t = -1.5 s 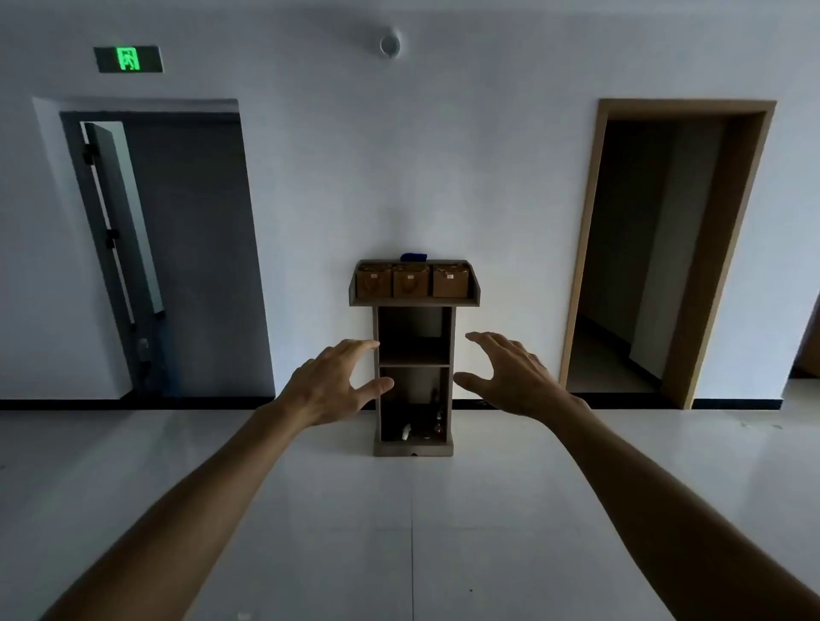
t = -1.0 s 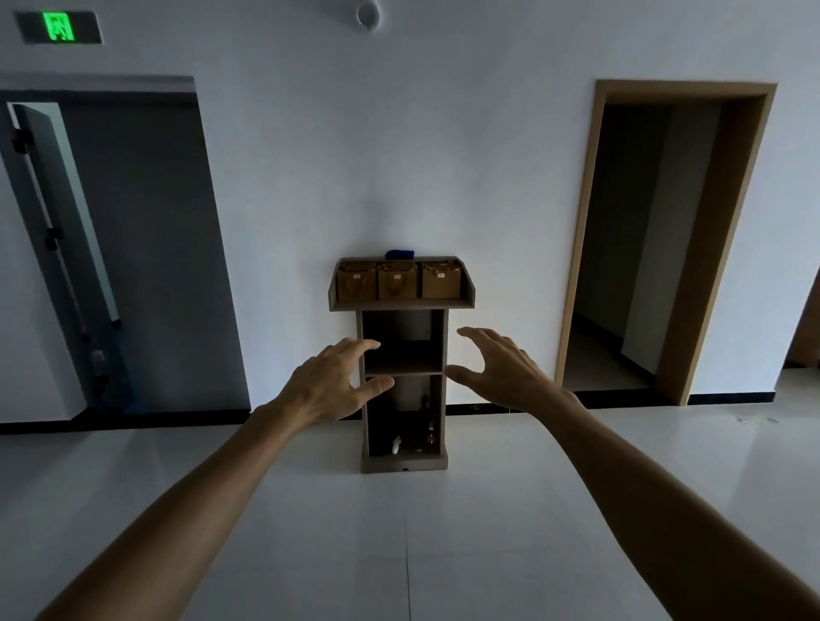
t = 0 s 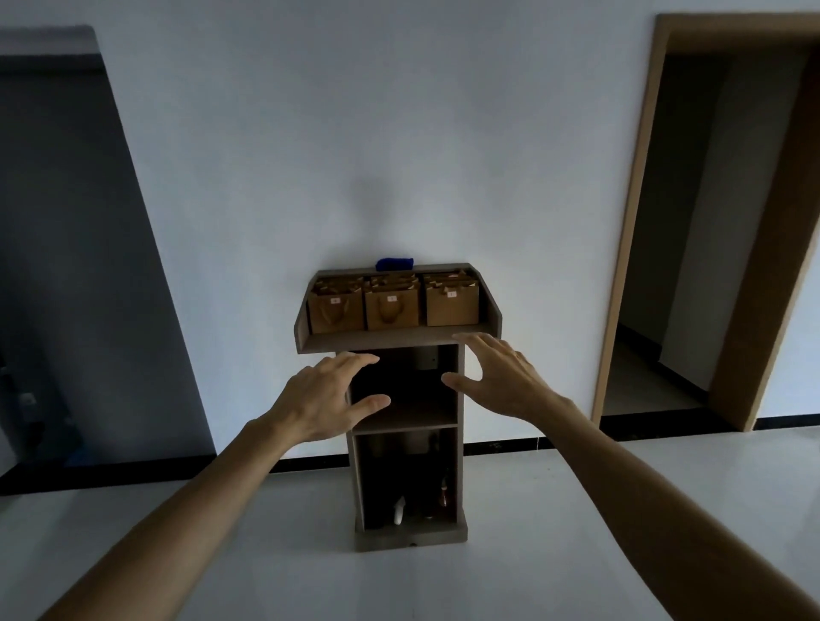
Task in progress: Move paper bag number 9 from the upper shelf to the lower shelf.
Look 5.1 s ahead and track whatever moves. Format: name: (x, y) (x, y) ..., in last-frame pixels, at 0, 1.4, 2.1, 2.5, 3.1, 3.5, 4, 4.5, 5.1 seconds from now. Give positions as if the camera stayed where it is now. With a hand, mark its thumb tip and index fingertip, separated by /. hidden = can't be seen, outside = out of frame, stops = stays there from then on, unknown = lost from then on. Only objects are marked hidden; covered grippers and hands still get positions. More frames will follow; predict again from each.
left hand: (392, 396)/(377, 354) (367, 299)/(366, 288) (337, 293)/(336, 286) (326, 295)/(330, 294) (328, 297)/(330, 297) (331, 278)/(333, 276) (333, 285)/(333, 281) stops
right hand: (444, 375)/(456, 332) (387, 288)/(391, 273) (360, 279)/(359, 272) (350, 285)/(347, 287) (346, 287)/(345, 287) (346, 290)/(343, 292) (354, 282)/(353, 282) (355, 290)/(353, 290) (354, 289)/(359, 290)

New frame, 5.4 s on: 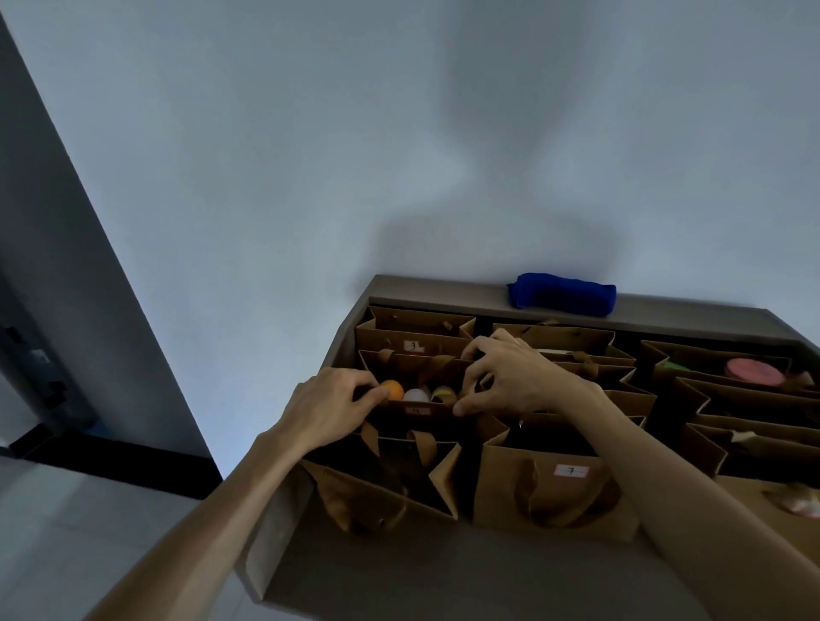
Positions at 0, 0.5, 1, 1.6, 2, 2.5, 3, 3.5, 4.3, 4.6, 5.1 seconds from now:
brown paper bag number 9: (416, 412) (414, 396) (431, 325) (460, 296) (520, 317) (706, 493) outside outside outside outside outside
left hand: (390, 387)/(385, 395) (388, 366)/(388, 358) (383, 308)/(349, 271) (405, 296)/(380, 260) (442, 324)/(431, 285) (562, 499)/(550, 386) outside outside outside/(564, 617) outside outside/(600, 613)
right hand: (452, 409)/(466, 401) (447, 390)/(447, 390) (472, 304)/(466, 308) (529, 268)/(521, 267) (582, 350)/(656, 243) outside outside outside outside outside outside

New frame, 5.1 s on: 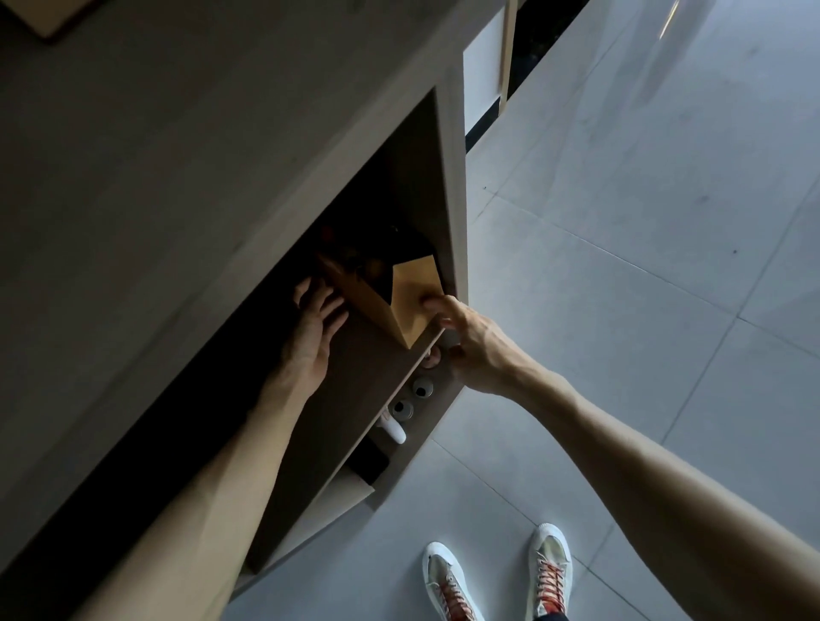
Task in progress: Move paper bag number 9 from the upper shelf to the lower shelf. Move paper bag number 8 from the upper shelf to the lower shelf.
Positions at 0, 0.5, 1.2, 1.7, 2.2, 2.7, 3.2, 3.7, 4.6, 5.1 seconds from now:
brown paper bag number 9: (388, 294) (404, 307) (404, 307) (404, 307) hidden hidden hidden hidden hidden hidden
left hand: (333, 289)/(317, 270) (378, 343)/(381, 346) unknown
right hand: (463, 352)/(424, 300) (465, 279)/(479, 277) unknown

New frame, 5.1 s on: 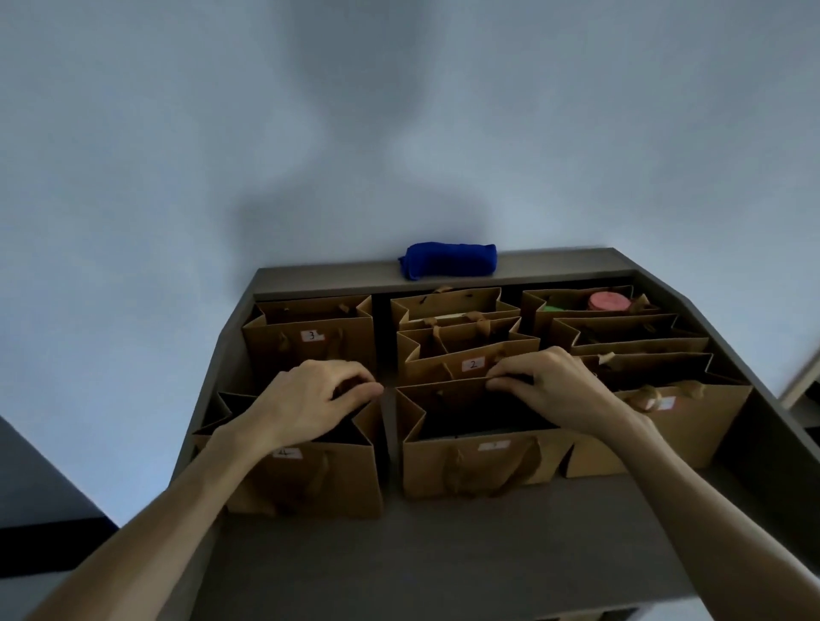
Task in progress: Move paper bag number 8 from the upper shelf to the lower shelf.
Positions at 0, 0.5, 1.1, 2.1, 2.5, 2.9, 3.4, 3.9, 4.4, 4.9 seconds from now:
brown paper bag number 8: (454, 310) (454, 310) (454, 310) (454, 310) (454, 310) (454, 310) (454, 310) (454, 310) (461, 317) (464, 327)
brown paper bag number 7: (484, 451) (443, 306) (316, 337) (270, 369) stops
brown paper bag number 2: (464, 359) (464, 359) (464, 359) (464, 359) (464, 373) (467, 386) (469, 404) (459, 413) (465, 427) (465, 427)
left hand: (376, 388)/(381, 382) (320, 385)/(327, 381) (247, 356)/(257, 356) (313, 351)/(322, 344) (419, 332)/(422, 318) (440, 339)/(440, 338) (442, 359)/(438, 357) (425, 349)/(424, 347) (430, 319)/(427, 320) (416, 330)/(423, 323)
right hand: (495, 383)/(483, 381) (467, 233)/(458, 241) (334, 276)/(329, 278) (381, 309)/(372, 308) (480, 342)/(474, 339) (495, 379)/(487, 381) (497, 401)/(491, 405) (485, 391)/(475, 389) (480, 337)/(471, 337) (482, 321)/(475, 316)

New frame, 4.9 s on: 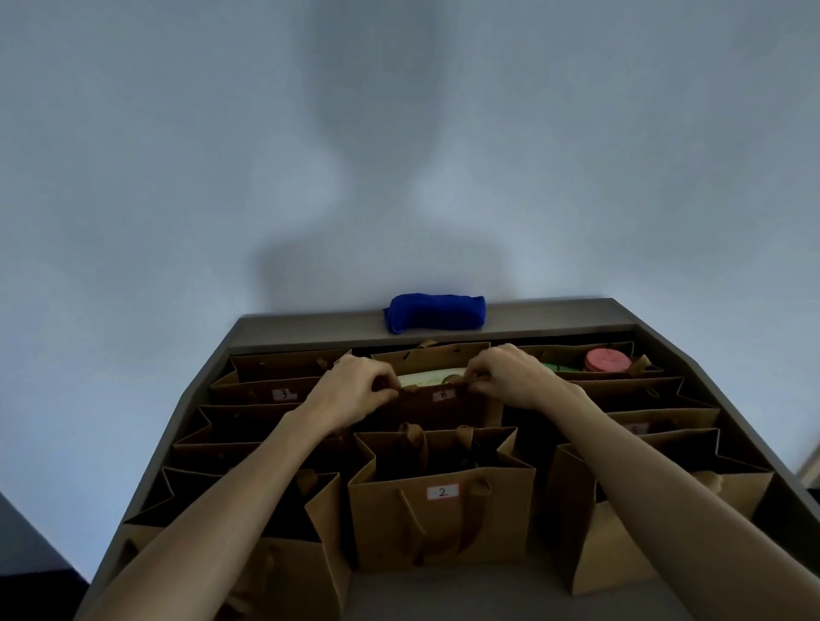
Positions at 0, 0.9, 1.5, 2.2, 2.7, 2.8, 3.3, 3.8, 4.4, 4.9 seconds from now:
brown paper bag number 8: (436, 401) (439, 399) (436, 398) (426, 396) (436, 397) (437, 386) (459, 298) (446, 323) (368, 373) outside
left hand: (394, 393)/(402, 384) (395, 392)/(403, 380) (398, 403)/(402, 399) (388, 393)/(392, 383) (392, 372)/(383, 327) (397, 367)/(373, 316) (402, 317)/(364, 275) (374, 330)/(343, 304) (310, 379)/(307, 342) (320, 535)/(342, 436)
right hand: (466, 384)/(461, 376) (461, 391)/(458, 378) (446, 401)/(438, 375) (438, 408)/(428, 391) (436, 399)/(427, 384) (437, 389)/(433, 377) (457, 296)/(474, 278) (447, 282)/(444, 254) (444, 369)/(459, 299) (495, 567)/(538, 436)

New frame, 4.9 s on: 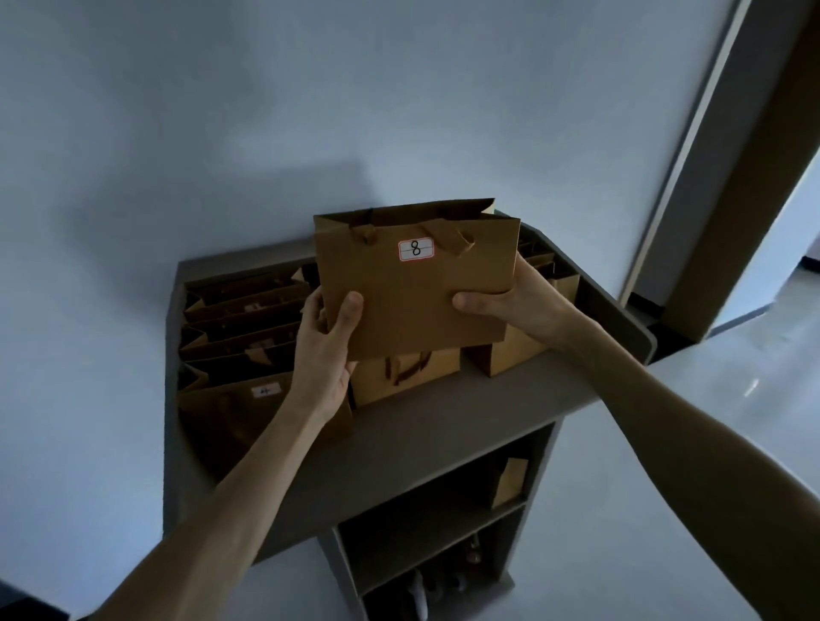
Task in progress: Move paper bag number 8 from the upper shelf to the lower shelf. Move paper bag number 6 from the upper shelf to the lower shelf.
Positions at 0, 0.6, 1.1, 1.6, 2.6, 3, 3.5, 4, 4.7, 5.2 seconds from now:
brown paper bag number 8: (416, 284) (564, 394) (637, 515) (551, 526) (464, 506) (463, 505) (477, 485) (486, 496) stops
left hand: (364, 301)/(344, 279) (484, 380)/(461, 349) (565, 514)/(522, 458) (504, 545)/(499, 522) (424, 513)/(414, 492) (426, 504)/(424, 502) (439, 475)/(437, 464) (440, 482)/(439, 476) (517, 456)/(526, 451) (476, 302)/(489, 297)
right hand: (454, 301)/(462, 245) (580, 410)/(584, 347) (638, 539)/(635, 471) (568, 574)/(576, 514) (473, 555)/(492, 514) (492, 589)/(495, 559) (487, 553)/(484, 520) (493, 516)/(489, 508) (546, 392)/(545, 393) (527, 240)/(520, 241)

